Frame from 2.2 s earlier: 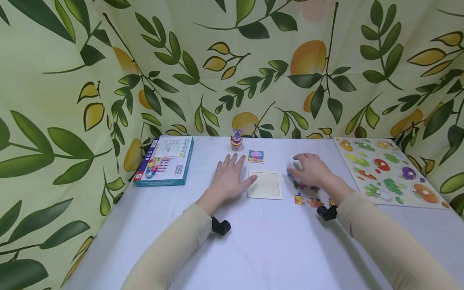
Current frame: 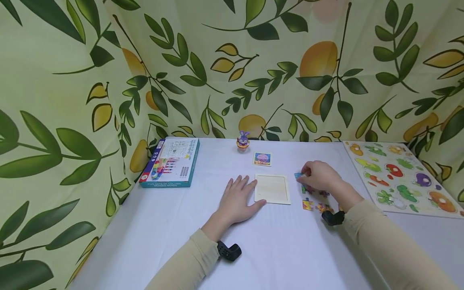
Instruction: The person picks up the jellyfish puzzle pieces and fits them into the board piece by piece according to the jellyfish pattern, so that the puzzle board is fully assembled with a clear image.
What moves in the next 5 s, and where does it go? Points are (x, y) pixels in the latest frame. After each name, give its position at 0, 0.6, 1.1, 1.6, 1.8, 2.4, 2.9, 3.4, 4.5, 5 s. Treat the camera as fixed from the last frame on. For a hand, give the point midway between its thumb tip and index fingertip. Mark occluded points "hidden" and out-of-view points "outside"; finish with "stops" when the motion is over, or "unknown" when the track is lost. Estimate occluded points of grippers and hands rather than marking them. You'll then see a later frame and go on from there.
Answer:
light blue corner puzzle piece with a pink patch: (298, 176) (296, 175) (284, 176) (272, 177) (269, 177) (262, 178) stops
right hand: (304, 178) (302, 176) (289, 174) (277, 176) (273, 176) (267, 177) (267, 178) (273, 175) (314, 175) (318, 179)

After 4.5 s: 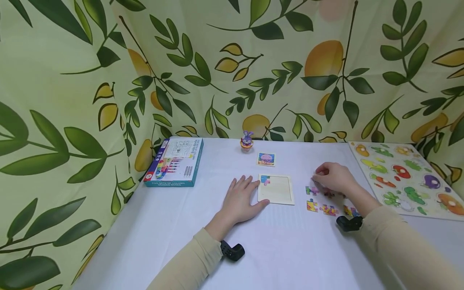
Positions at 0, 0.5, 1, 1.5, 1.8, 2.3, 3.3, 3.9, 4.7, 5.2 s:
pink jellyfish-head puzzle piece: hidden (317, 178) (318, 178) (311, 175) (308, 173) (295, 173) (275, 178) stops
right hand: (318, 176) (322, 180) (324, 180) (317, 176) (311, 175) (300, 174) (281, 177) (279, 179) (280, 178) (288, 176)

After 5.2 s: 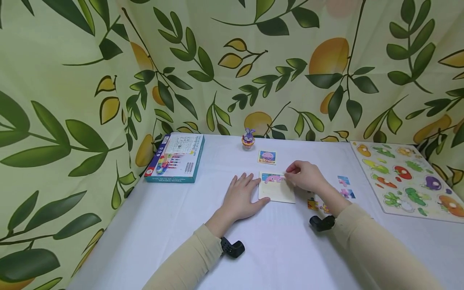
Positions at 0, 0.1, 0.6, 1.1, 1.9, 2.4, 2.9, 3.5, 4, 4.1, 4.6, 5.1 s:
blue corner puzzle piece: (344, 180) (344, 180) (344, 180) (344, 180) (344, 180) (344, 180) (344, 180) (343, 179) (343, 178) (342, 177) (339, 176) (329, 173)
right hand: (289, 175) (292, 175) (311, 174) (323, 175) (338, 176) (345, 178) (351, 182) (351, 185) (351, 183) (350, 182) (347, 179) (336, 174)

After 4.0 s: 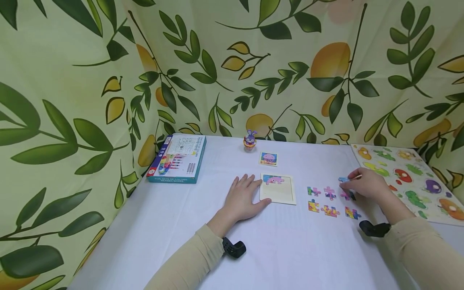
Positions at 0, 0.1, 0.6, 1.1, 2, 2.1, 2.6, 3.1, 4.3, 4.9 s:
blue corner puzzle piece: (344, 180) (342, 179) (340, 177) (330, 174) (308, 174) (306, 174) (298, 175) (290, 179) (286, 179) (286, 180)
right hand: (352, 185) (351, 184) (347, 181) (337, 176) (316, 174) (314, 174) (304, 176) (297, 178) (292, 180) (291, 180)

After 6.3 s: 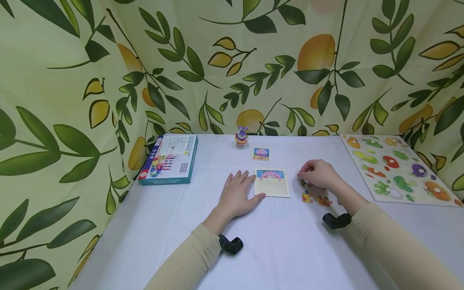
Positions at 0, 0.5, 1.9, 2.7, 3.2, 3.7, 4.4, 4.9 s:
green and pink puzzle piece: (306, 184) (306, 184) (305, 182) (301, 181) (297, 175) (286, 176) (279, 180) (274, 180)
right hand: (303, 176) (309, 179) (311, 183) (307, 179) (302, 176) (293, 175) (285, 178) (279, 179)

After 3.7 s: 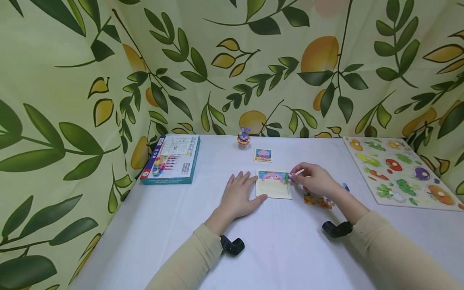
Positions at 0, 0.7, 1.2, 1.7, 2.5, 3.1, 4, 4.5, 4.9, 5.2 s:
green and pink puzzle piece: (288, 177) (281, 181) (276, 182) (269, 182) (264, 181) stops
right hand: (295, 177) (287, 180) (281, 180) (275, 182) (270, 181) stops

